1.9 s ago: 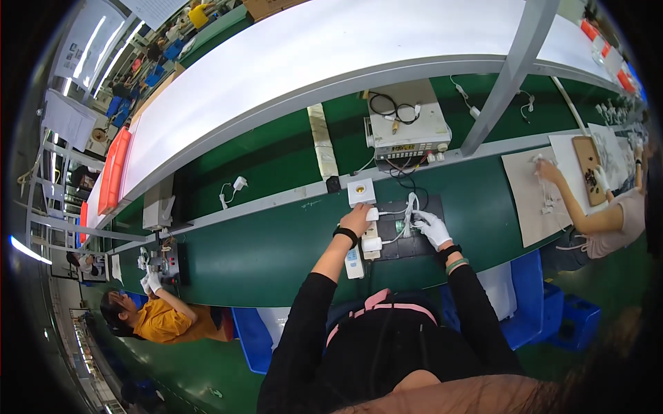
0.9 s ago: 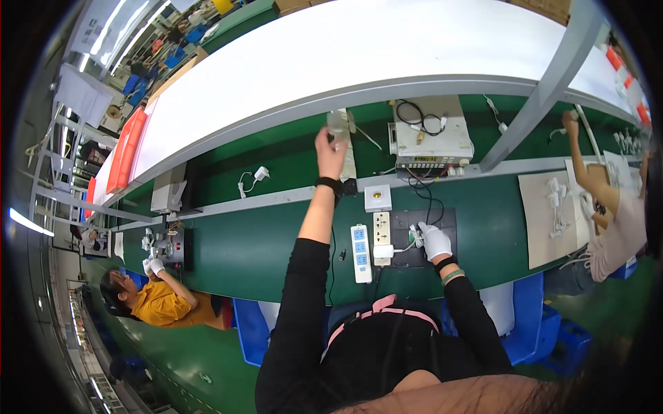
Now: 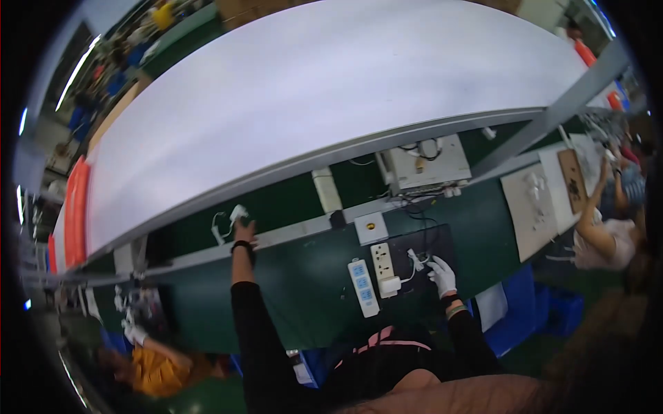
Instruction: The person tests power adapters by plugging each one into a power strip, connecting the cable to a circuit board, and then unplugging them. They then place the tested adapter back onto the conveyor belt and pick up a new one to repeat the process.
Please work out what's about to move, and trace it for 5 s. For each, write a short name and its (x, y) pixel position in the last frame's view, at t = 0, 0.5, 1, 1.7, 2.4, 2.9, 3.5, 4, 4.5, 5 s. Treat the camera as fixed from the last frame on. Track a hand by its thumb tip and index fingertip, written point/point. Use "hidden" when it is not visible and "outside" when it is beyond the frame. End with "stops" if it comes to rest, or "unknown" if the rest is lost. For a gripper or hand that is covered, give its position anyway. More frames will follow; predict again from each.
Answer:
white power adapter with cable: (390, 286) (390, 286) (390, 286) (390, 286) (390, 286) (381, 284) (353, 245) (367, 182) hidden hidden
white power adapter with cable: (238, 214) (246, 230) (319, 313) (427, 294) (409, 277) (408, 272) (425, 267) (420, 268) (410, 269) (407, 270)
left hand: (239, 228)/(228, 224) (252, 226)/(250, 226) (284, 272)/(267, 273) (352, 231)/(357, 227) (361, 257)/(356, 243) (373, 290)/(374, 272) (352, 260)/(339, 233) (357, 246)/(349, 227) (349, 284)/(349, 279) (305, 303)/(316, 309)
right hand: (427, 262)/(425, 254) (427, 260)/(426, 253) (419, 268)/(420, 247) (439, 290)/(424, 294) (420, 255)/(417, 246) (412, 255)/(410, 247) (415, 250)/(413, 243) (408, 253)/(406, 247) stops

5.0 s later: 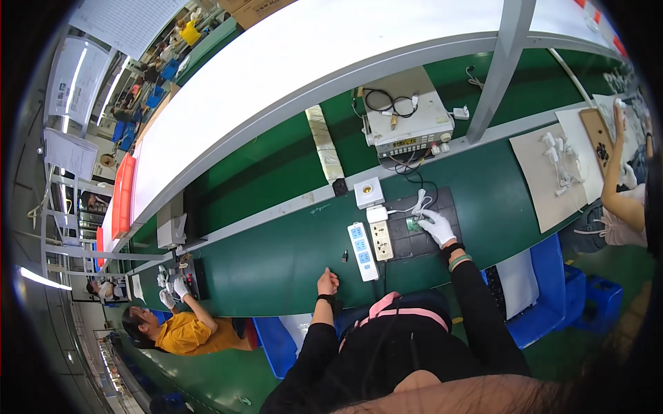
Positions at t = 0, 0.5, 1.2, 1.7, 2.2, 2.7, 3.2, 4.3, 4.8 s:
white power adapter with cable: (377, 214) (378, 214) (382, 215) (383, 215) (381, 215) (380, 214) (380, 212) (372, 194) (373, 233)
right hand: (419, 223)/(418, 213) (417, 222)/(419, 215) (431, 214)/(429, 205) (430, 216)/(427, 207) (426, 219)/(422, 211) (427, 219)/(427, 215) (424, 222)/(423, 213) (432, 238)/(431, 227) (441, 232)/(435, 225)

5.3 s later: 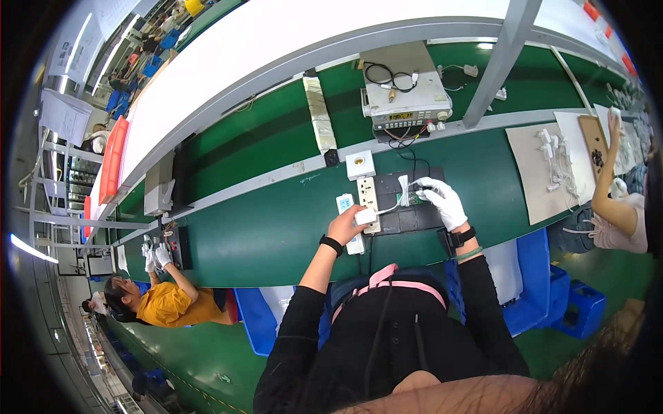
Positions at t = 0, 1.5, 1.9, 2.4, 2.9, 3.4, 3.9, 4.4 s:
white power adapter with cable: (365, 216) (371, 217) (372, 216) (370, 216) (367, 214) (379, 218) (377, 218) (376, 229)
left hand: (367, 226)/(363, 210) (371, 226)/(370, 210) (371, 225)/(370, 210) (369, 224)/(369, 208) (368, 223)/(367, 208) (386, 224)/(382, 208) (382, 224)/(377, 209) (385, 241)/(382, 230)
right hand: (428, 191)/(423, 181) (412, 202)/(408, 197) (413, 201)/(411, 192) (411, 202)/(410, 193) (399, 200)/(397, 190) (387, 215)/(382, 213) (385, 215)/(381, 222) (393, 231)/(392, 235)

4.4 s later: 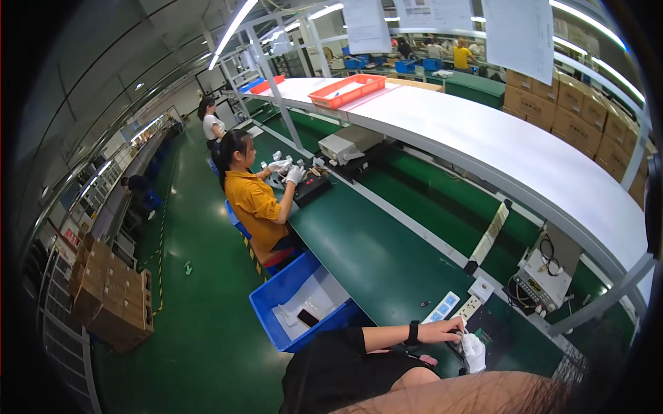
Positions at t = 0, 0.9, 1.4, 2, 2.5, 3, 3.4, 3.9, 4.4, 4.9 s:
white power adapter with cable: (459, 327) (463, 316) stops
left hand: (459, 339)/(462, 331) (457, 329)/(459, 330) (457, 327)/(459, 326) (456, 328)/(457, 326) (453, 324)/(457, 320) (453, 321)/(453, 330) (452, 328)/(452, 332) (451, 333)/(452, 334) stops

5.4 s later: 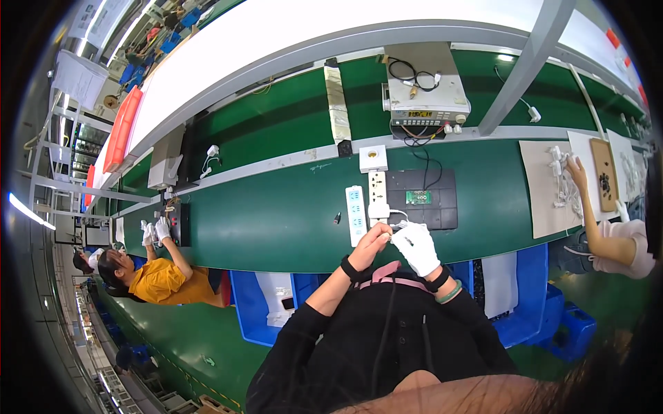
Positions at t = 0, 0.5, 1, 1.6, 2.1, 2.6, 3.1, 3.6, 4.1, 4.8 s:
white power adapter with cable: (378, 210) (379, 210) (382, 207) (382, 205) (383, 206) (385, 207) (385, 211) (383, 233) (290, 114) (284, 212)
left hand: (386, 236)/(391, 236) (403, 235)/(407, 237) (383, 220)/(385, 205) (384, 221)/(386, 205) (385, 221)/(387, 205) (384, 220)/(386, 204) (383, 218)/(386, 203) (381, 220)/(386, 203) (359, 102)/(348, 89) (331, 259)/(312, 247)
right hand: (396, 238)/(398, 239) (402, 240)/(403, 233) (425, 204)/(430, 199) (424, 201)/(427, 199) (419, 202)/(422, 199) (419, 202)/(421, 195) (417, 204)/(419, 195) (413, 194)/(412, 186) (445, 206)/(448, 198) (440, 211)/(439, 206)

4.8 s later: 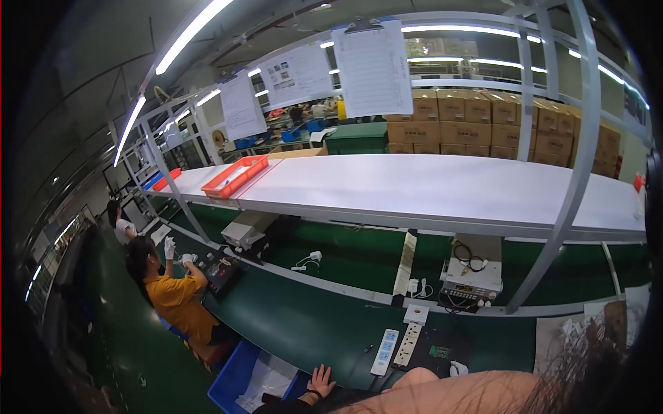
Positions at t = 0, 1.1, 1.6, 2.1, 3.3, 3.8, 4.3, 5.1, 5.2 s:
left hand: (339, 381)/(328, 364) (349, 382)/(330, 363) (351, 389)/(331, 370) unknown

